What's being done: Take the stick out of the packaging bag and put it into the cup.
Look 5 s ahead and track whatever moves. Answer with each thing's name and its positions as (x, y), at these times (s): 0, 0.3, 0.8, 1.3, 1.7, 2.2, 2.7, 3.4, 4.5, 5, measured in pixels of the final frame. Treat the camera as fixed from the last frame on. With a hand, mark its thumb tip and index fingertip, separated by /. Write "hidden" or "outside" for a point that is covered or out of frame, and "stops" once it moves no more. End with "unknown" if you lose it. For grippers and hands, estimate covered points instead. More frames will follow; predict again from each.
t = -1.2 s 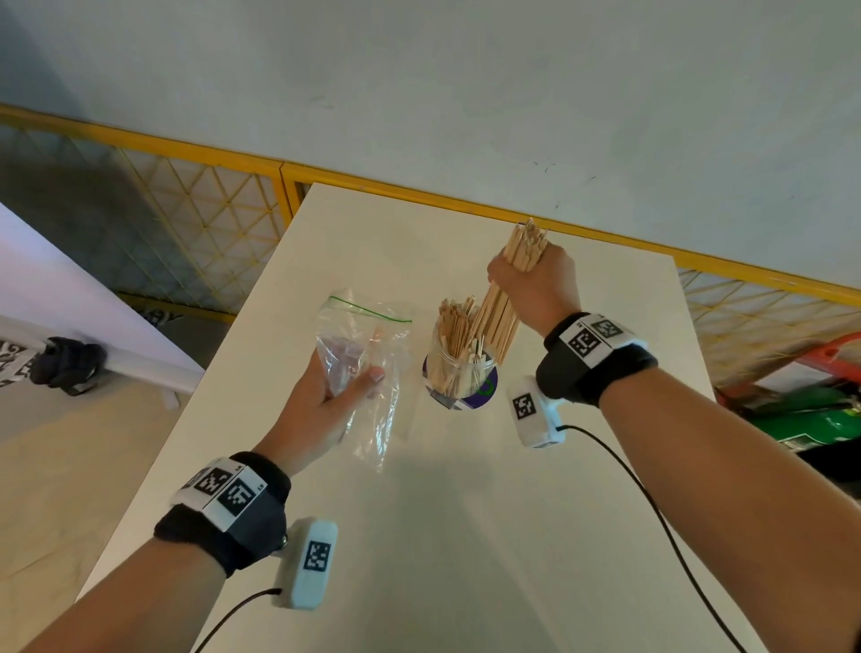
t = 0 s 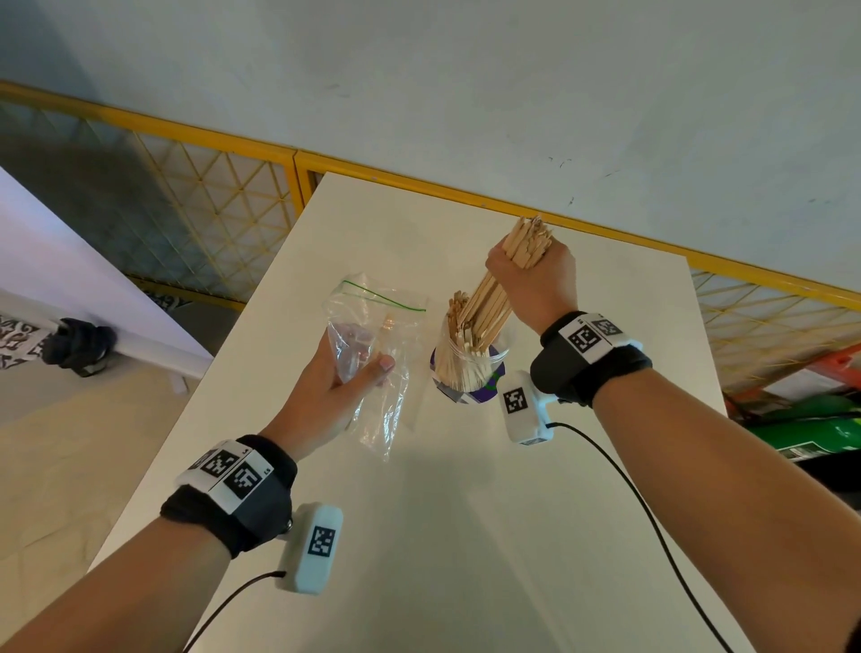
clear zip bag with green seal: (374, 361) (377, 358) (377, 359) (378, 354) (375, 356) (377, 356) (379, 353) (379, 353) (398, 366) (404, 367)
bundle of wooden sticks: (503, 287) (536, 258) (493, 278) (495, 299) (491, 305) (498, 309) (492, 315) (475, 333) hidden hidden
left hand: (390, 357)/(373, 341) (388, 355)/(373, 337) (389, 355)/(374, 336) (386, 352)/(372, 329) (384, 355)/(368, 332) (387, 353)/(371, 331) (387, 349)/(372, 329) (390, 348)/(373, 330) (401, 382)/(403, 365) (418, 371)/(429, 386)
right hand: (498, 250)/(502, 265) (535, 217)/(529, 237) (486, 242)/(494, 262) (478, 280)/(486, 289) (472, 293)/(479, 308) (474, 309)/(475, 301) (470, 305)/(474, 288) (482, 273)/(457, 265) (409, 356)/(411, 339) (437, 310)/(422, 312)

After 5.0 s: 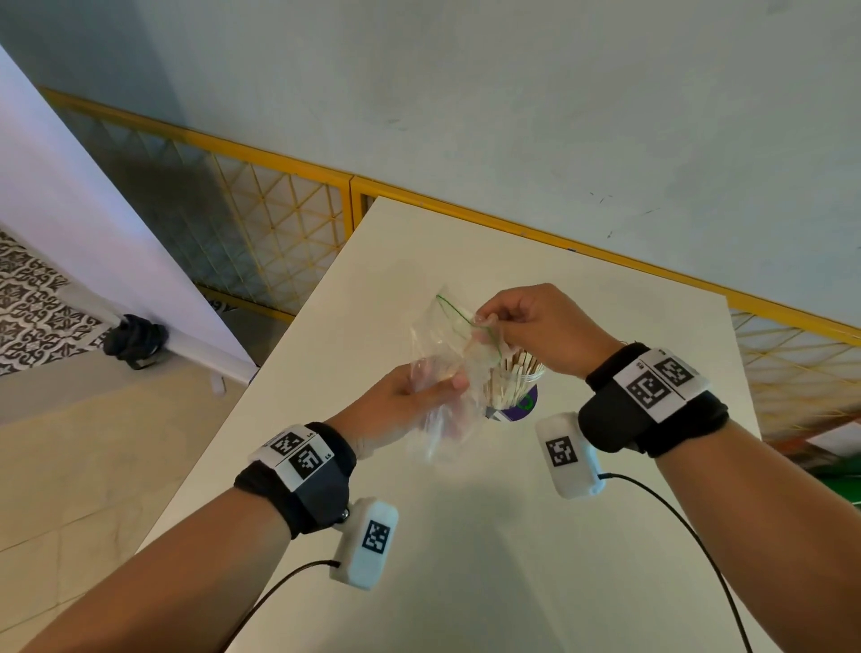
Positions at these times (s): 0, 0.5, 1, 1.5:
left hand: (463, 379)/(472, 393) (443, 361)/(455, 365) (431, 351)/(440, 334) (416, 339)/(426, 326)
right hand: (485, 324)/(470, 325) (519, 290)/(517, 290) (529, 301)/(520, 310) (496, 312)/(497, 293)

